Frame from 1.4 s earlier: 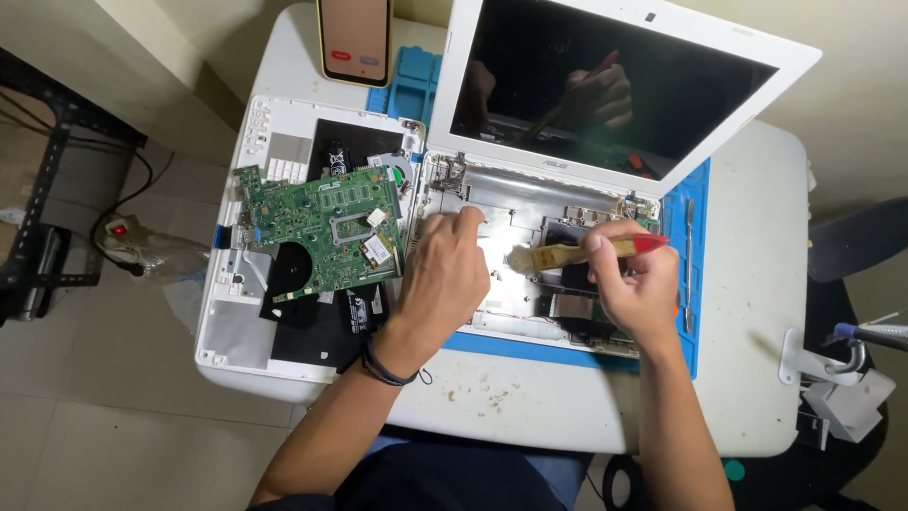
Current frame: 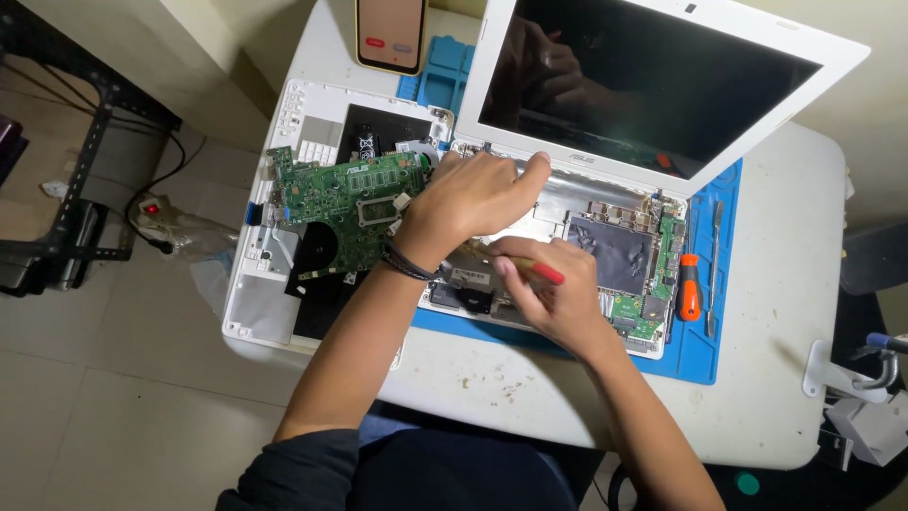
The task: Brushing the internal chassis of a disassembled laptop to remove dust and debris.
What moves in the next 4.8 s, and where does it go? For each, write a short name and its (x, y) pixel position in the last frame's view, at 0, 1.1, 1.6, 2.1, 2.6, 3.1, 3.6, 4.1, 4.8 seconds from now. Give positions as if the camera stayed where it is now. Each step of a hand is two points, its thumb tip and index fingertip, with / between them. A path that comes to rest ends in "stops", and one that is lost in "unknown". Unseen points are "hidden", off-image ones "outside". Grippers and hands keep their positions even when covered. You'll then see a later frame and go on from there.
wooden brush with red tip: (504, 261) (507, 290) (498, 297) (564, 295) (565, 268) (521, 272) (550, 260) (609, 235) (574, 222)
left hand: (542, 162)/(510, 224) (536, 162)/(501, 229) (534, 166)/(503, 228) (526, 164)/(499, 216) (528, 169)/(496, 207) (533, 167)/(496, 207) (529, 173)/(494, 209) (526, 286)/(502, 272) (518, 297)/(498, 286)
right hand: (498, 261)/(494, 257) (500, 302)/(499, 295) (491, 308)/(485, 300) (559, 293)/(554, 295) (570, 260)/(560, 257) (515, 268)/(507, 269) (548, 250)/(540, 258) (621, 215)/(610, 227) (583, 209)/(569, 215)

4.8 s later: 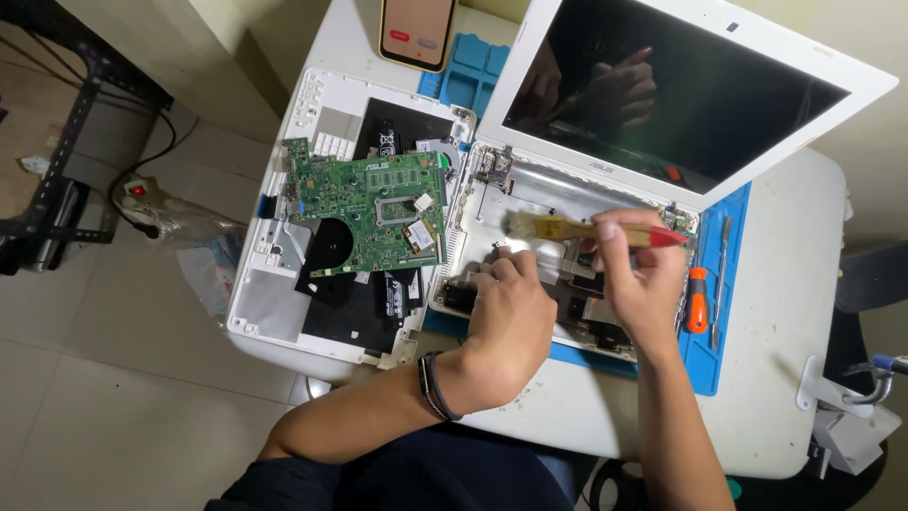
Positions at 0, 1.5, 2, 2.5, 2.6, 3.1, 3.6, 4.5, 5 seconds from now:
wooden brush with red tip: (596, 231) (556, 232) (575, 225) (546, 200) (536, 200) (579, 218) (560, 233) (599, 256) (611, 272)
left hand: (531, 303)/(511, 291) (504, 299)/(501, 292) (507, 308)/(499, 300) (517, 309)/(502, 298) (519, 307)/(501, 300) (522, 307)/(503, 298) (522, 303)/(503, 297) (520, 289)/(506, 287) (509, 268)/(513, 259)
right hand: (606, 220)/(590, 224) (550, 220)/(543, 228) (584, 205)/(572, 213) (549, 196)/(541, 194) (538, 195)/(532, 194) (582, 209)/(570, 208) (557, 229)/(550, 228) (598, 251)/(585, 247) (607, 272)/(593, 266)

